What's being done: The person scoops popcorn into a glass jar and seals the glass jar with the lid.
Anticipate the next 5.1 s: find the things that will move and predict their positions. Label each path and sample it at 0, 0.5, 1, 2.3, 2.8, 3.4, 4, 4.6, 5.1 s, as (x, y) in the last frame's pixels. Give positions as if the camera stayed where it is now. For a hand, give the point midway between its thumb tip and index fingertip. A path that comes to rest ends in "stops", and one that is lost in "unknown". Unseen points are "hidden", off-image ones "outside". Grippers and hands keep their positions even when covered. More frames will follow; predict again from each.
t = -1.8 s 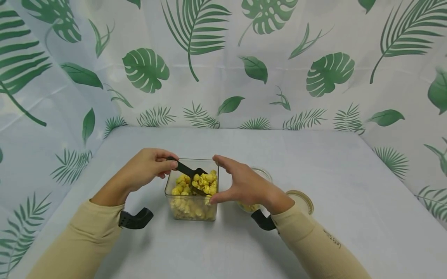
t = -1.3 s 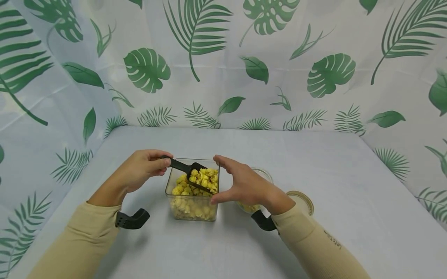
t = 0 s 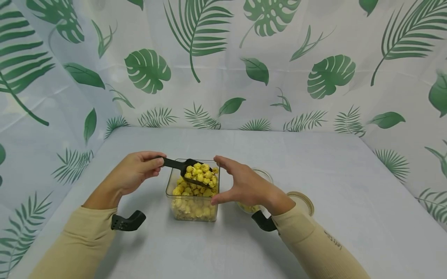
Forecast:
black plastic scoop: (190, 170) (187, 168) (189, 161) (231, 159) (237, 167) (237, 166) (230, 161) (206, 152) (183, 157)
left hand: (173, 159) (170, 157) (171, 153) (211, 146) (222, 152) (224, 152) (214, 147) (187, 141) (164, 144)

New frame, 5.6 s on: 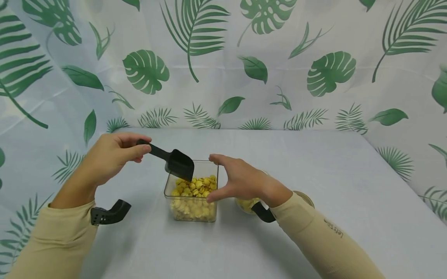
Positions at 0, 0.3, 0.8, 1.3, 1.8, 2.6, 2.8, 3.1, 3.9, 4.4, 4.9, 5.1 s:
black plastic scoop: (174, 161) (172, 163) (180, 169) (182, 173) (189, 176) (195, 182) (194, 182) (192, 178) (193, 174) (190, 172) stops
left hand: (160, 145) (170, 146) (189, 153) (187, 157) (192, 162) (196, 169) (193, 167) (187, 163) (179, 161) (174, 159) stops

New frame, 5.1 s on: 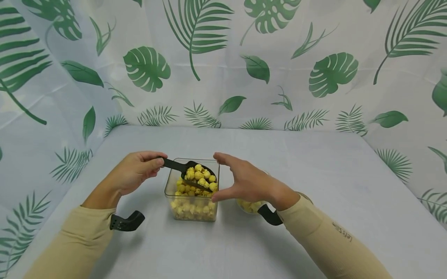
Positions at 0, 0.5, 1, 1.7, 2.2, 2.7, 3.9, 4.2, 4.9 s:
black plastic scoop: (190, 170) (189, 170) (188, 176) (191, 179) (186, 171) (189, 160) (231, 158) (234, 165) (234, 166)
left hand: (174, 159) (173, 160) (172, 164) (175, 166) (171, 161) (170, 151) (212, 146) (220, 151) (220, 151)

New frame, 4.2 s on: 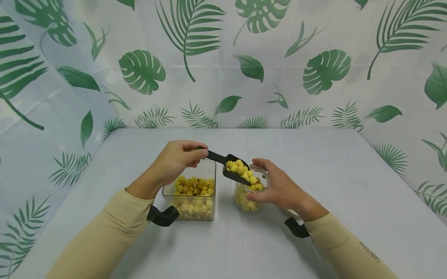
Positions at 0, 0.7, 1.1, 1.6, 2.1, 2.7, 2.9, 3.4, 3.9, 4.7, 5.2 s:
black plastic scoop: (230, 164) (231, 166) (227, 163) (208, 163) (188, 165) (185, 173) (187, 175) stops
left hand: (215, 151) (215, 151) (209, 149) (189, 148) (169, 151) (167, 157) (171, 160) (179, 163) (177, 160) (234, 170) (268, 184)
right hand: (256, 177) (257, 177) (257, 178) (256, 178) (256, 178) (256, 178) (256, 178) (256, 178) (256, 178) (259, 179) (275, 183)

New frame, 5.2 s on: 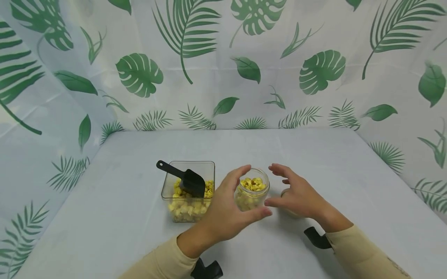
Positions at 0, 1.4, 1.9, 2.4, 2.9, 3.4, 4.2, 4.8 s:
round beige jar lid: (290, 205) (280, 193) (270, 178) (253, 177) stops
left hand: (266, 183) (258, 181) (257, 181) (257, 182) (258, 181) (258, 181) (258, 180) (261, 176)
right hand: (273, 183) (287, 192) (273, 176) (254, 175) (253, 177) (252, 176) (261, 173) (263, 182)

